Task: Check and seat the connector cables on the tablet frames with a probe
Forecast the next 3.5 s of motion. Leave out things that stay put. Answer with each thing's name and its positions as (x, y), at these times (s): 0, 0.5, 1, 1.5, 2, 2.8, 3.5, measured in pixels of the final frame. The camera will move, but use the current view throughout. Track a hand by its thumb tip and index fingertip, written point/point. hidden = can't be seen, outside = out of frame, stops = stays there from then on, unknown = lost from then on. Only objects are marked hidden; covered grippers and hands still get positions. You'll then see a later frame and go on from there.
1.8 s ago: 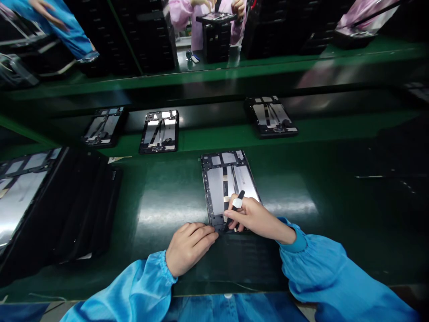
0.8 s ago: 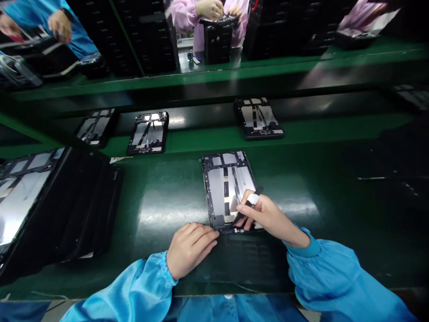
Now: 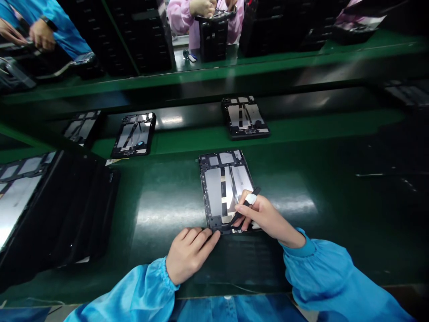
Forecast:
black tweezer probe with white wrap: (247, 203) (247, 203) (238, 208) (237, 208) (251, 209) (251, 212) (257, 211)
right hand: (232, 206)/(239, 209) (231, 206)/(239, 208) (222, 216)/(228, 219) (223, 215)/(229, 219) (234, 211)/(239, 216) (236, 213)/(240, 220) (243, 207)/(247, 215)

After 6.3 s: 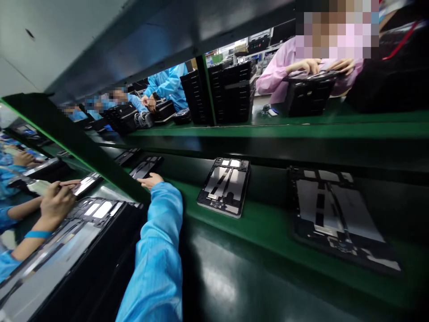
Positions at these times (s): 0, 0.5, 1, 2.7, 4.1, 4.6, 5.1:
black tweezer probe with white wrap: hidden hidden outside hidden (145, 280) (140, 294) (187, 291)
open tablet frame on black foam pad: (145, 168) (145, 168) (145, 168) (131, 166) (68, 176) outside outside

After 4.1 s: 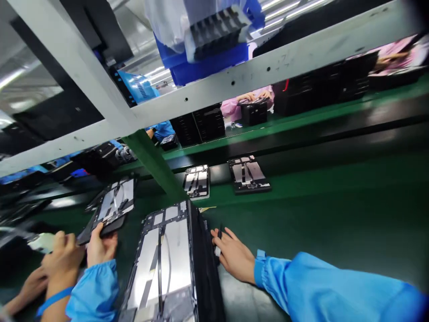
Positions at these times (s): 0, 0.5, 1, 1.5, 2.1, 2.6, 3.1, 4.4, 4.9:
black tweezer probe with white wrap: (219, 244) (222, 250) (249, 230) (316, 244) outside outside (428, 303) (428, 303) outside
open tablet frame on black foam pad: (114, 204) (130, 273) (171, 249) stops
open tablet frame on black foam pad: (248, 174) (248, 174) (248, 174) (237, 175) (354, 233) (396, 244) (386, 239) (383, 236) (382, 237)
left hand: (105, 225)/(105, 219) outside outside (225, 189)/(215, 188) (353, 290)/(316, 240) (406, 320)/(387, 302) (404, 309)/(398, 313) (383, 313)/(394, 303) (384, 317)/(389, 301)
right hand: (222, 257)/(210, 245) (227, 258)/(213, 244) (254, 231)/(239, 226) (254, 189)/(251, 184) outside/(404, 252) outside (417, 305)/(405, 302) (417, 306)/(397, 292) outside

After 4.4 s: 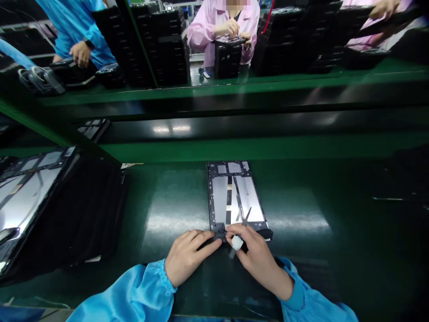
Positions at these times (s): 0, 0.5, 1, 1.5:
black tweezer probe with white wrap: (239, 238) (261, 248) (256, 252) (263, 255)
right hand: (235, 239)/(225, 233) (244, 242)/(236, 238) (240, 245)/(233, 242) (246, 246)/(238, 243)

